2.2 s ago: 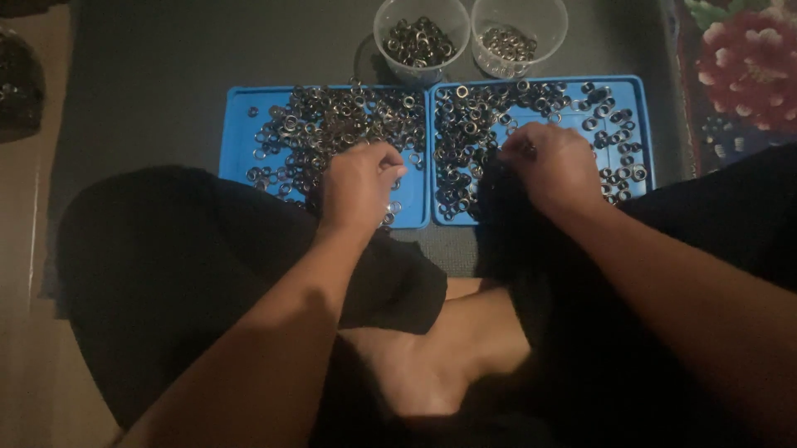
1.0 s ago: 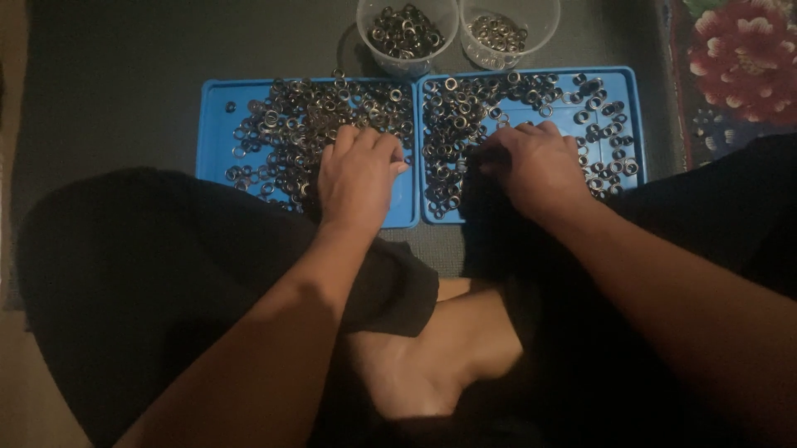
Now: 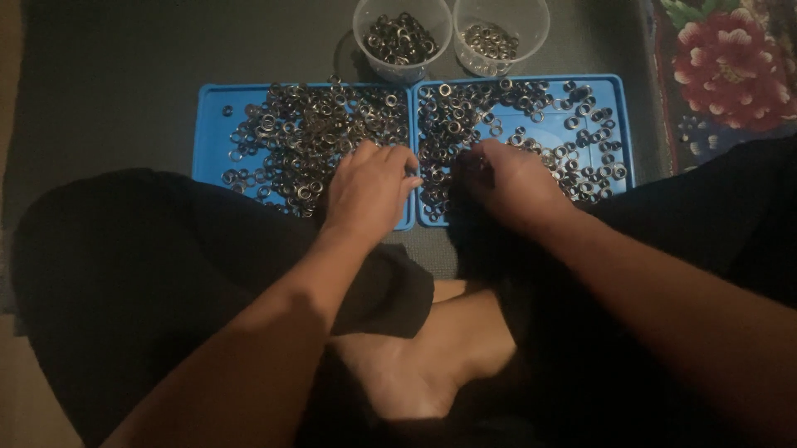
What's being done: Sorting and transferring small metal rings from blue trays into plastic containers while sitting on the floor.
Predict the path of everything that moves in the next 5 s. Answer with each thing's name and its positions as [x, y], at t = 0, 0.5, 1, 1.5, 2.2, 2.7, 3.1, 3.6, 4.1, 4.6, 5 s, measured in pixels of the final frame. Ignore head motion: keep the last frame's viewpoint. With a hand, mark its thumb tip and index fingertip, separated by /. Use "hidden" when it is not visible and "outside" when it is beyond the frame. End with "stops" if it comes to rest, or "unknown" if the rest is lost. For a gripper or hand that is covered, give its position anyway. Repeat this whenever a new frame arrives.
left hand: [417, 181]/[411, 168] [400, 175]/[398, 157] [402, 183]/[396, 171] [379, 161]/[369, 154] [391, 189]/[388, 181] [395, 206]/[397, 200] [397, 196]/[396, 186] [406, 178]/[399, 178] [392, 175]/[394, 166] [397, 189]/[396, 178] [390, 194]/[382, 180]
right hand: [472, 184]/[470, 166] [479, 181]/[474, 167] [474, 183]/[470, 175] [495, 170]/[485, 168] [491, 168]/[479, 163] [483, 184]/[470, 176] [490, 186]/[478, 174] [491, 186]/[482, 172] [482, 181]/[473, 167] [491, 186]/[482, 175] [511, 159]/[504, 142]

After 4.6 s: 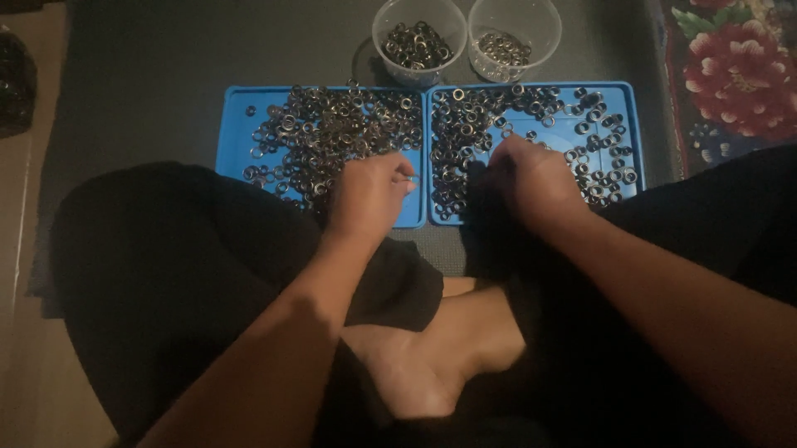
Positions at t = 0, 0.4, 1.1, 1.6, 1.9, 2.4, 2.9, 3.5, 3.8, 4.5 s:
left hand: [408, 190]/[408, 179] [402, 195]/[394, 181] [410, 205]/[411, 196] [400, 195]/[391, 182] [405, 193]/[406, 184] [368, 159]/[381, 150] [403, 191]/[393, 178] [409, 188]/[401, 175] [402, 175]/[396, 175] [418, 178]/[413, 169]
right hand: [503, 188]/[494, 177] [522, 161]/[516, 145] [499, 200]/[478, 186] [506, 189]/[488, 181] [517, 194]/[497, 189] [514, 184]/[496, 165] [509, 183]/[492, 170] [505, 179]/[491, 171] [509, 177]/[493, 167] [524, 172]/[506, 161]

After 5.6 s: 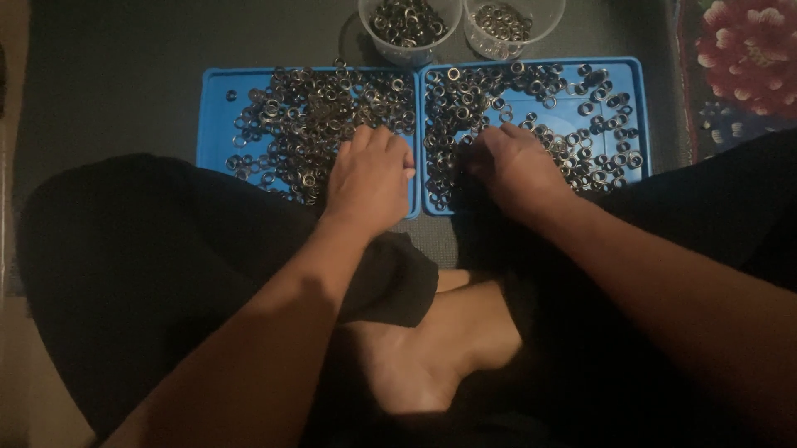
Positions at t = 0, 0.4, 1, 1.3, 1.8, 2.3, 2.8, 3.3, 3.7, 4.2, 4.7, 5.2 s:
bunch of small silver rings: [523, 143] [524, 143] [515, 147] [510, 149] [502, 152] hidden hidden hidden hidden hidden [523, 27] hidden
small silver ring: hidden hidden hidden hidden hidden hidden hidden hidden hidden [402, 153] [402, 156] [446, 132]
left hand: [407, 172]/[402, 172] [394, 152]/[392, 147] [406, 172]/[398, 162] [401, 165]/[394, 166] [392, 154]/[392, 150] [395, 161]/[390, 155] [394, 163]/[388, 160] [399, 164]/[389, 163] [405, 166]/[405, 164] [406, 162]/[403, 155] [405, 163]/[402, 157] [446, 140]/[444, 134]
right hand: [481, 167]/[477, 156] [519, 152]/[510, 139] [492, 170]/[489, 161] [492, 170]/[487, 161] [496, 167]/[485, 151] [491, 171]/[484, 155] [487, 173]/[483, 158] [492, 168]/[479, 166] [480, 178]/[476, 168] [502, 164]/[486, 148] [526, 34]/[518, 19] [540, 127]/[528, 117]

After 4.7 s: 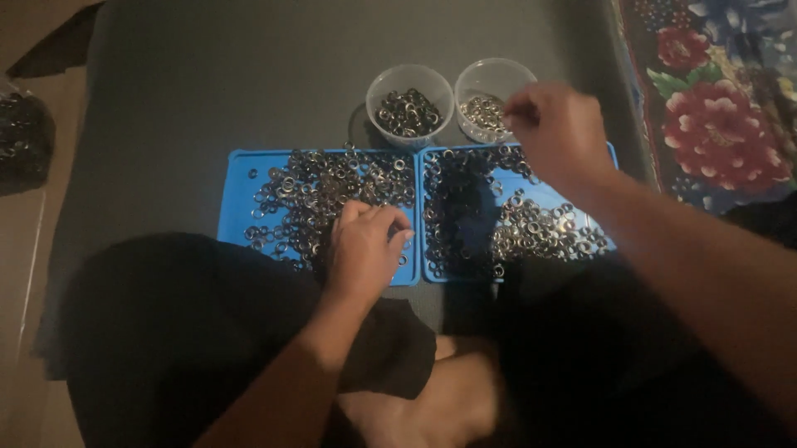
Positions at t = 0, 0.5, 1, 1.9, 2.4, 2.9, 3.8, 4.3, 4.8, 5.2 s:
small silver ring: [403, 230] [444, 210] [481, 114] hidden hidden hidden hidden hidden hidden hidden
left hand: [406, 236]/[403, 231] [444, 218]/[442, 212] [476, 121]/[471, 119] [405, 253]/[402, 242] [417, 242]/[414, 229] [398, 248]/[397, 235] [405, 245]/[400, 244] [394, 226]/[380, 217] [398, 262]/[394, 251] [390, 253]/[393, 243]
right hand: [515, 125]/[507, 113] [533, 201]/[522, 192] [538, 202]/[521, 196] [505, 227]/[491, 224] [514, 226]/[500, 221] [511, 223]/[497, 217] [508, 244]/[493, 233] [521, 220]/[509, 206] [503, 252]/[487, 244] [519, 250]/[503, 241]

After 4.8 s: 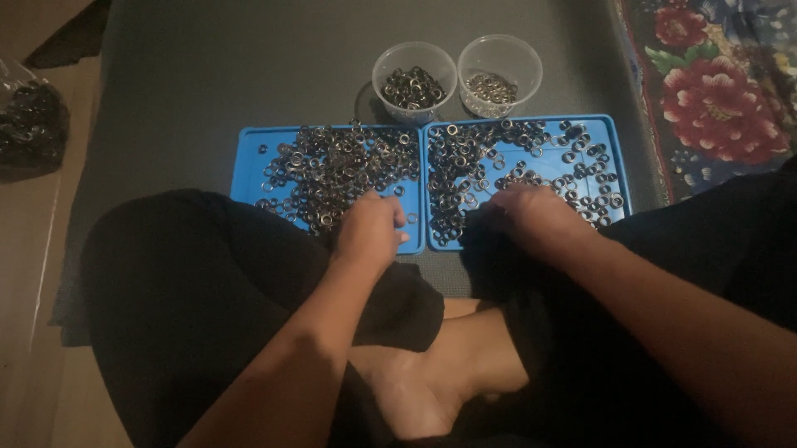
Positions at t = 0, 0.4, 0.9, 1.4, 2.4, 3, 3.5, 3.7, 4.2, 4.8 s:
left hand: [402, 238]/[398, 228] [394, 228]/[397, 218] [400, 238]/[403, 220] [404, 221]/[407, 218] [377, 204]/[372, 203] [386, 193]/[366, 181] [375, 194]/[384, 197] [381, 210]/[374, 194] [386, 215]/[391, 194] [381, 214]/[382, 197]
right hand: [506, 224]/[490, 217] [521, 223]/[505, 216] [513, 226]/[496, 214] [507, 219]/[496, 207] [523, 217]/[512, 208] [513, 208]/[501, 200] [511, 207]/[502, 198] [513, 208]/[504, 201] [515, 201]/[508, 192] [508, 199]/[492, 190]

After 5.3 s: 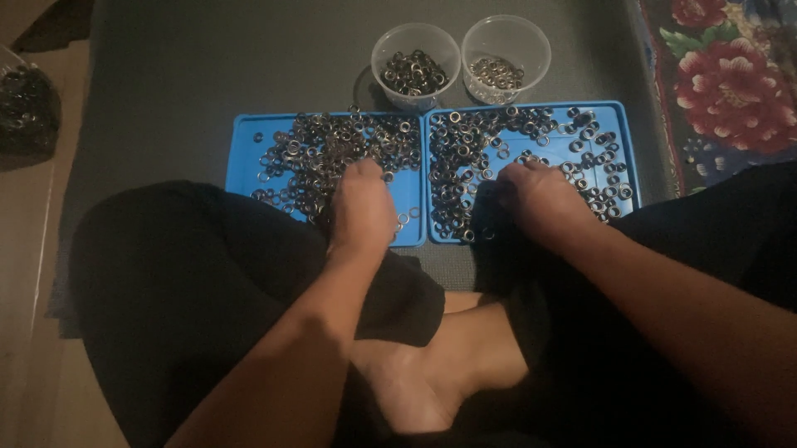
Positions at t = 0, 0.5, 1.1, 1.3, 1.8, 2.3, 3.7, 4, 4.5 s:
bunch of small metal rings: hidden [518, 184] [527, 183] [530, 184] [533, 184] [533, 181] [533, 181] [538, 184] [530, 178]
left hand: [373, 187]/[374, 178] [372, 183]/[374, 181] [380, 187]/[390, 199] [378, 208]/[374, 190] [368, 186]/[382, 199] [393, 201]/[379, 188] [378, 168]/[379, 171] [372, 169]/[370, 172] [374, 170]/[379, 169]
right hand: [515, 202]/[504, 187] [514, 200]/[502, 185] [528, 195]/[517, 188] [529, 195]/[517, 188] [527, 193]/[520, 184] [527, 190]/[520, 180] [526, 191]/[518, 183] [531, 193]/[524, 185] [538, 189]/[523, 175]

